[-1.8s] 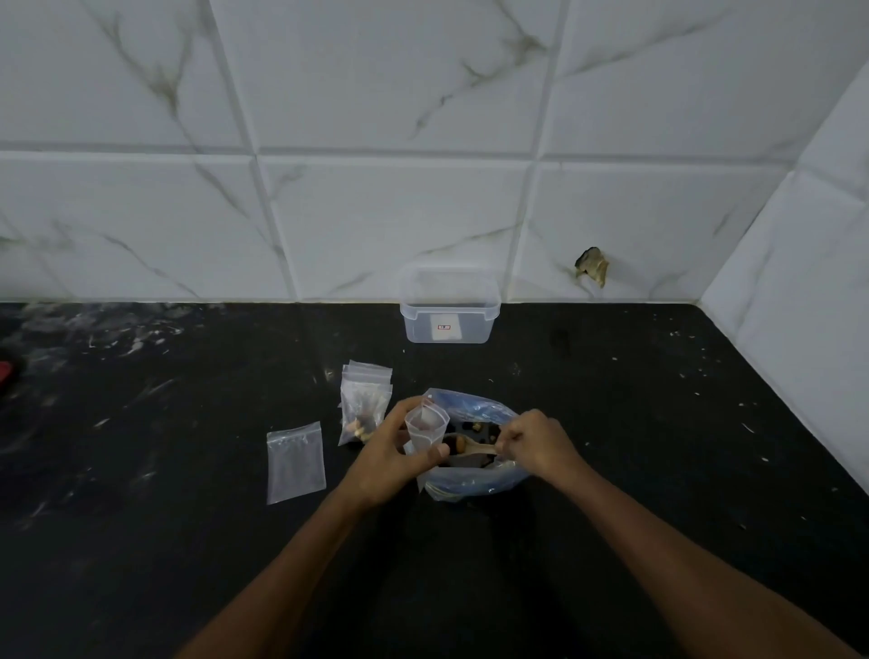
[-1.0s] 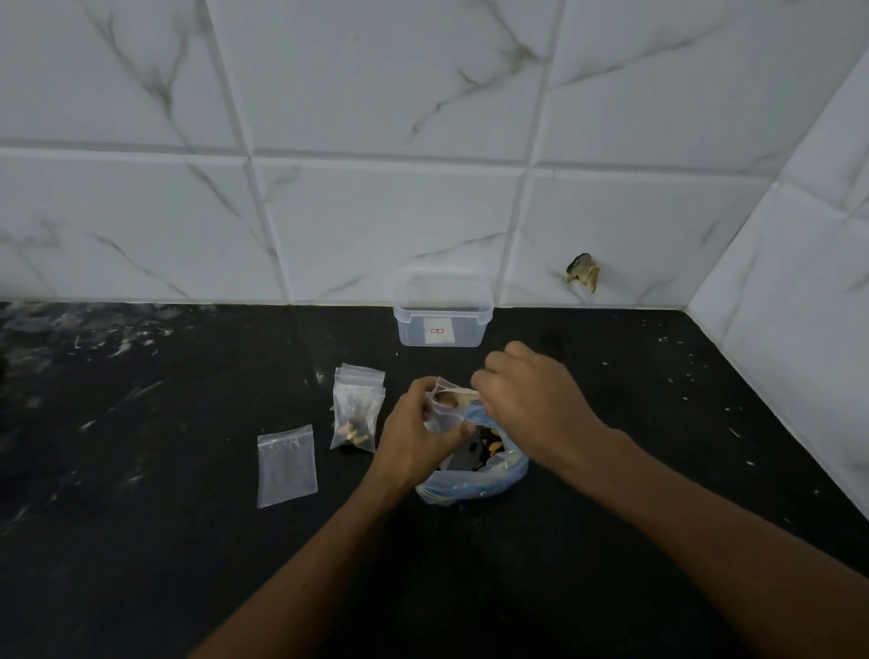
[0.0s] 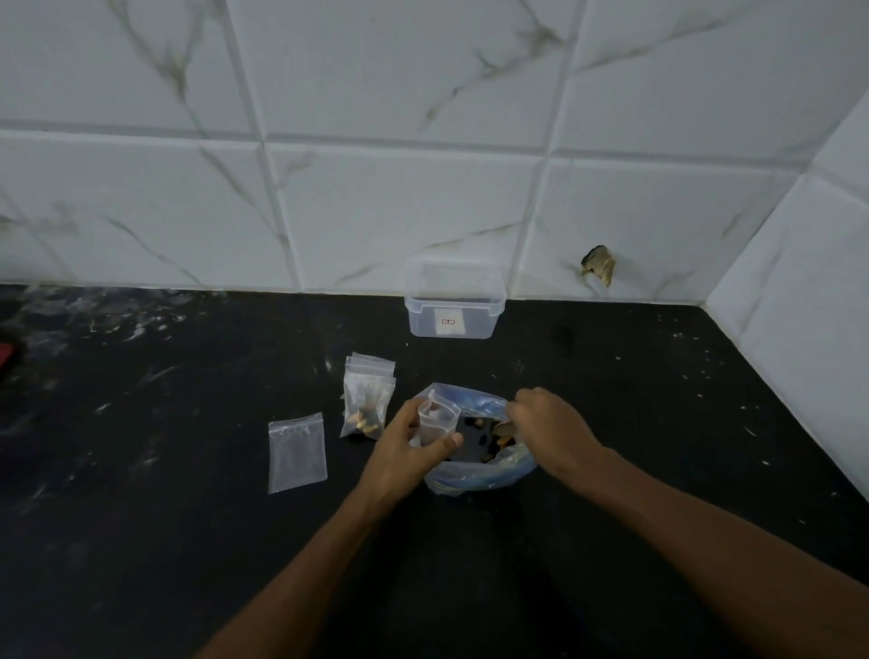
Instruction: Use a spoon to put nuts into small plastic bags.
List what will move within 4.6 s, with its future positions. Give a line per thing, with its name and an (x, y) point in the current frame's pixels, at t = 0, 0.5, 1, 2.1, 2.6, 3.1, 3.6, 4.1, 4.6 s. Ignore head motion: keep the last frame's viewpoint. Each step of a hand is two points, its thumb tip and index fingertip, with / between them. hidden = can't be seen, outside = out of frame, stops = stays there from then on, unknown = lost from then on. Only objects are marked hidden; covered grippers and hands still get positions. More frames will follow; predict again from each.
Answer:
small wooden spoon: (506, 429) (511, 429) (483, 453) (493, 378) (517, 355) (487, 435) (480, 439) (519, 378) (492, 397)
small clear zip bag: (437, 423) (437, 423) (442, 423) (461, 398) (440, 394) (436, 407) (434, 408) (449, 401) (469, 408)
left hand: (459, 436)/(446, 404) (462, 435)/(447, 401) (470, 441)/(447, 404) (485, 409)/(465, 381) (465, 405)/(447, 375) (459, 421)/(450, 392) (456, 422)/(447, 393) (472, 415)/(457, 385) (494, 425)/(472, 390)
right hand: (516, 420)/(508, 416) (524, 419)/(517, 413) (505, 440)/(494, 441) (515, 359)/(502, 367) (547, 345)/(534, 340) (508, 425)/(497, 425) (505, 433)/(496, 432) (556, 375)/(543, 376) (510, 387)/(503, 385)

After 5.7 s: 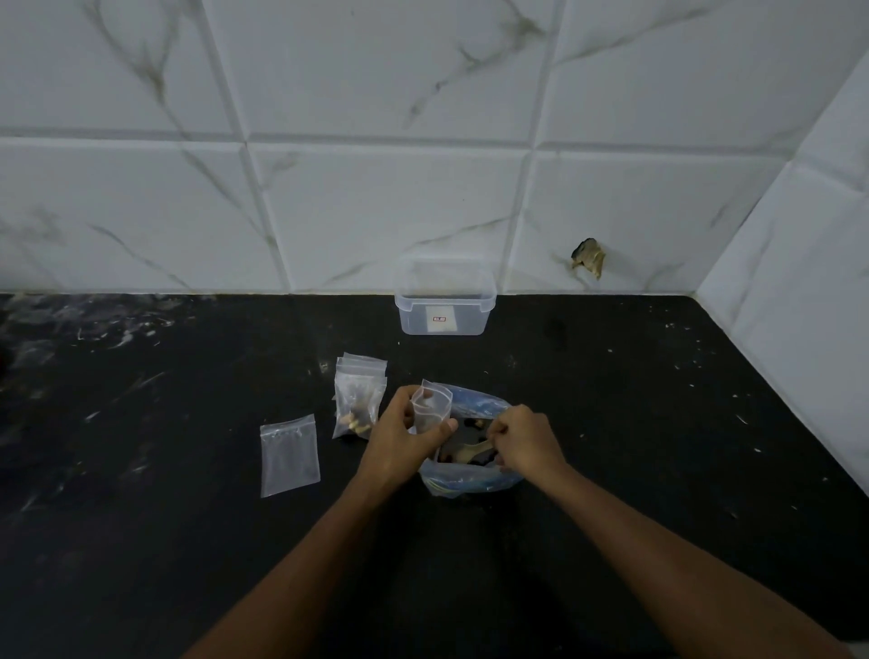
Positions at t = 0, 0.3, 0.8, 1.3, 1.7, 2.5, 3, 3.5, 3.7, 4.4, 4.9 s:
small wooden spoon: (478, 447) (475, 446) (511, 377) (476, 389) (511, 356) (464, 444) (510, 404) (500, 368) (475, 383) (506, 434) (466, 442)
small clear zip bag: (430, 410) (429, 409) (434, 400) (454, 398) (430, 397) (426, 408) (433, 397) (462, 393) (458, 394) (423, 402) (426, 404)
left hand: (454, 422)/(439, 393) (455, 420)/(439, 390) (458, 411)/(440, 380) (481, 407)/(461, 380) (457, 406)/(436, 379) (451, 422)/(437, 393) (457, 409)/(442, 382) (483, 404)/(465, 373) (486, 406)/(467, 374) (449, 412)/(431, 385) (453, 416)/(435, 387)
right hand: (498, 434)/(489, 440) (499, 437)/(488, 439) (547, 372)/(535, 372) (490, 386)/(485, 385) (538, 344)/(526, 343) (484, 432)/(472, 438) (537, 401)/(528, 402) (515, 349)/(504, 356) (486, 395)/(475, 383) (521, 415)/(515, 422) (483, 429)/(473, 435)

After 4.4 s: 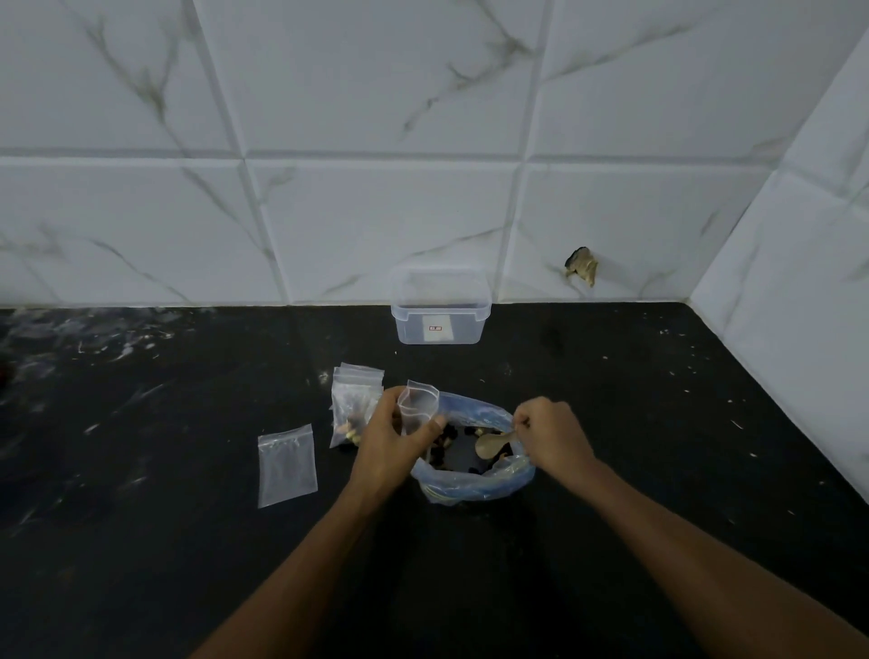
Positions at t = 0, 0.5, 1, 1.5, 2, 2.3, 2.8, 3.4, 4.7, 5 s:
small wooden spoon: (500, 440) (461, 450) (502, 393) (474, 375) (483, 358) (512, 415) (493, 450) stops
small clear zip bag: (418, 410) (421, 412) (426, 404) (449, 398) (440, 397) (428, 403) (441, 405) (468, 407) stops
left hand: (444, 419)/(426, 393) (448, 423)/(430, 395) (449, 413)/(434, 388) (474, 405)/(453, 380) (467, 405)/(443, 378) (453, 410)/(433, 387) (469, 414)/(444, 387) (445, 386)/(451, 382) (453, 381)/(461, 385) (452, 380)/(459, 383)
right hand: (516, 422)/(510, 430) (479, 437)/(469, 443) (535, 389)/(526, 391) (493, 372)/(486, 376) (510, 353)/(502, 358) (539, 404)/(529, 412) (471, 415)/(472, 412) (488, 385)/(478, 395) (486, 386)/(481, 385) (489, 385)/(484, 387)

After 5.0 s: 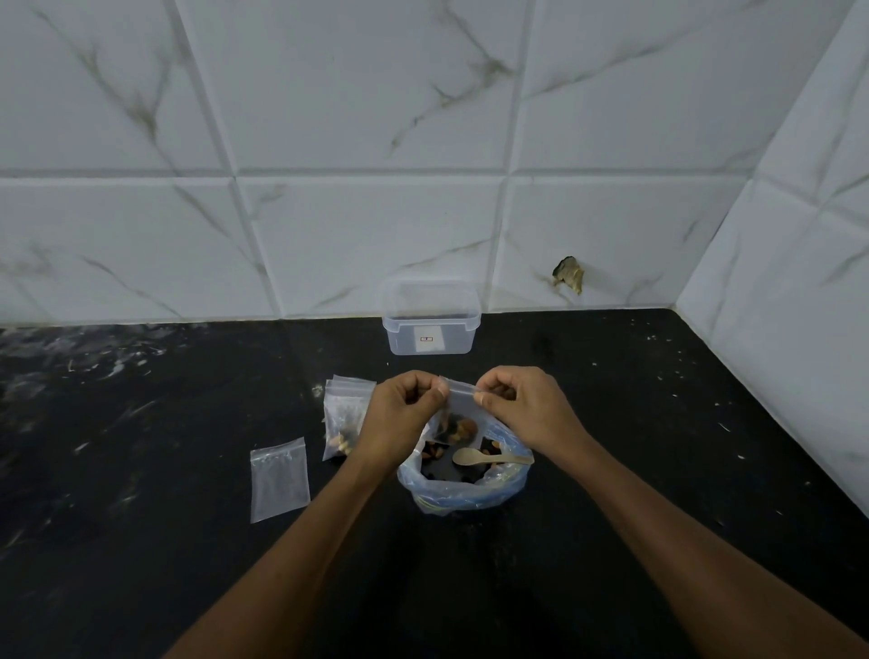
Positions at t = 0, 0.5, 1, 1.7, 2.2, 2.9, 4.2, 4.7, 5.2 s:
small clear zip bag: (459, 414) (459, 412) (458, 415) (459, 423) (439, 419) (328, 440) (338, 456) stops
small clear zip bag: (280, 480) (280, 480) (280, 480) (280, 480) (280, 480) (280, 480) (285, 482) (340, 417) (452, 439)
left hand: (441, 390)/(448, 393) (442, 387)/(447, 390) (455, 394)/(458, 395) (462, 398)/(465, 398) (418, 406)/(422, 393) (319, 441)/(315, 435) (263, 468)/(253, 468) (313, 385)/(320, 386) (443, 401)/(450, 398)
right hand: (477, 394)/(472, 396) (483, 394)/(477, 392) (478, 397)/(472, 396) (475, 399)/(469, 401) (459, 396)/(456, 403) (350, 449)/(341, 441) (375, 443)/(372, 421) (427, 395)/(421, 378) (474, 412)/(462, 417)

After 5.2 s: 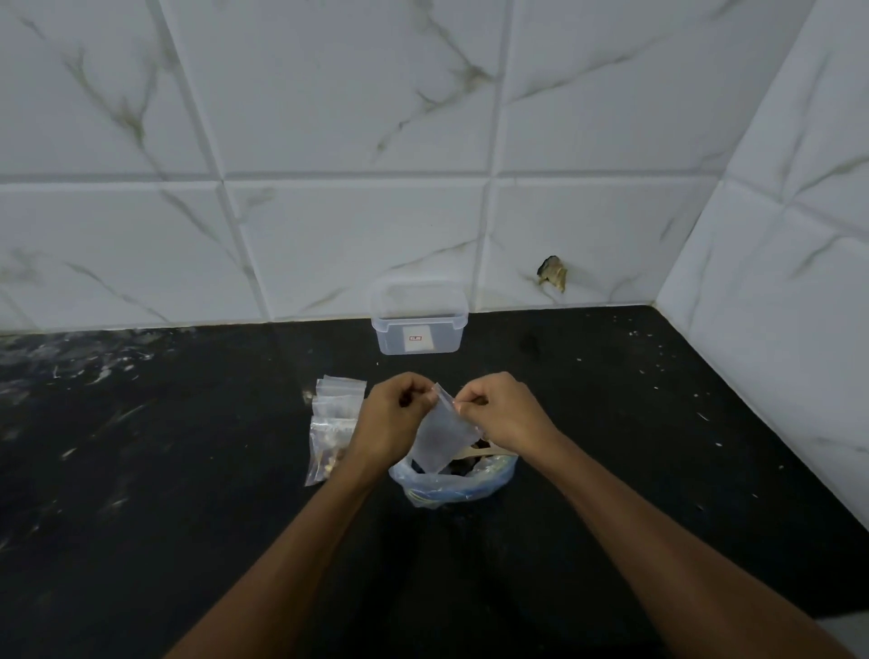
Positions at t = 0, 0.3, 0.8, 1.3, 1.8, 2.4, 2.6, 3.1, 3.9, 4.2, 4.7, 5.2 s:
small wooden spoon: (486, 451) (486, 451) (486, 451) (486, 451) (477, 440) (454, 454) (451, 461) (465, 434) (436, 397) (446, 368) (478, 443) (465, 459)
small clear zip bag: (441, 432) (457, 424) (461, 424) (423, 402) (397, 431) (406, 442) (409, 444) (397, 428) (427, 410) (413, 412) (411, 433) (416, 438)
left hand: (431, 394)/(438, 391) (454, 400)/(455, 420) (456, 410)/(449, 388) (450, 418)/(429, 373) (421, 447)/(406, 406) (428, 458)/(417, 420) (430, 459)/(422, 422) (423, 441)/(403, 402) (454, 423)/(425, 386) (443, 423)/(413, 390) (434, 448)/(416, 415) (441, 450)/(420, 419)
right hand: (461, 404)/(450, 410) (459, 405)/(455, 411) (474, 401)/(475, 406) (476, 383)/(477, 393) (492, 442)/(492, 431) (467, 455)/(462, 451) (463, 454)/(453, 460) (496, 433)/(485, 435) (454, 405)/(446, 392) (468, 351)/(462, 356) (483, 424)/(481, 423) (481, 439)/(472, 443)

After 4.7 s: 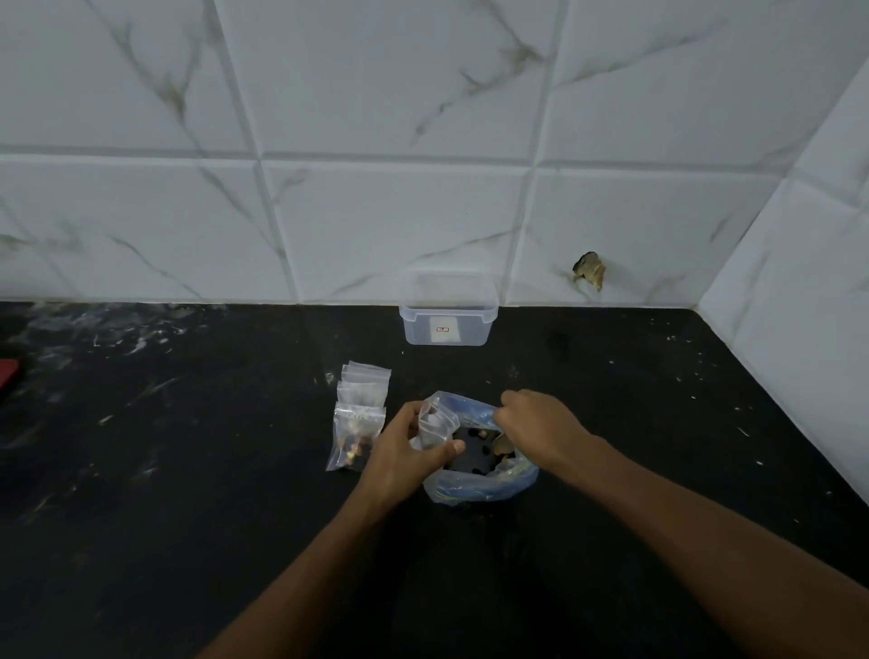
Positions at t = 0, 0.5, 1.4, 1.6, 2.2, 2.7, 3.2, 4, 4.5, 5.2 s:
small wooden spoon: (504, 443) (489, 458) (511, 392) (503, 374) (468, 377) (506, 441) (473, 451) (491, 432) (472, 377) (506, 404)
small clear zip bag: (436, 428) (441, 433) (438, 408) (451, 406) (449, 406) (427, 416) (434, 418) (415, 410) (439, 407) (420, 409)
left hand: (459, 445)/(442, 411) (466, 448)/(446, 414) (465, 425)/(441, 389) (479, 423)/(452, 383) (478, 413)/(451, 384) (454, 425)/(435, 398) (459, 432)/(439, 405) (441, 420)/(422, 392) (465, 414)/(442, 387) (446, 418)/(425, 394)
right hand: (510, 424)/(507, 423) (506, 438)/(496, 441) (546, 385)/(533, 389) (541, 360)/(528, 365) (482, 379)/(473, 369) (520, 427)/(516, 432) (494, 444)/(483, 446) (523, 427)/(512, 429) (497, 356)/(487, 366) (527, 390)/(520, 399)

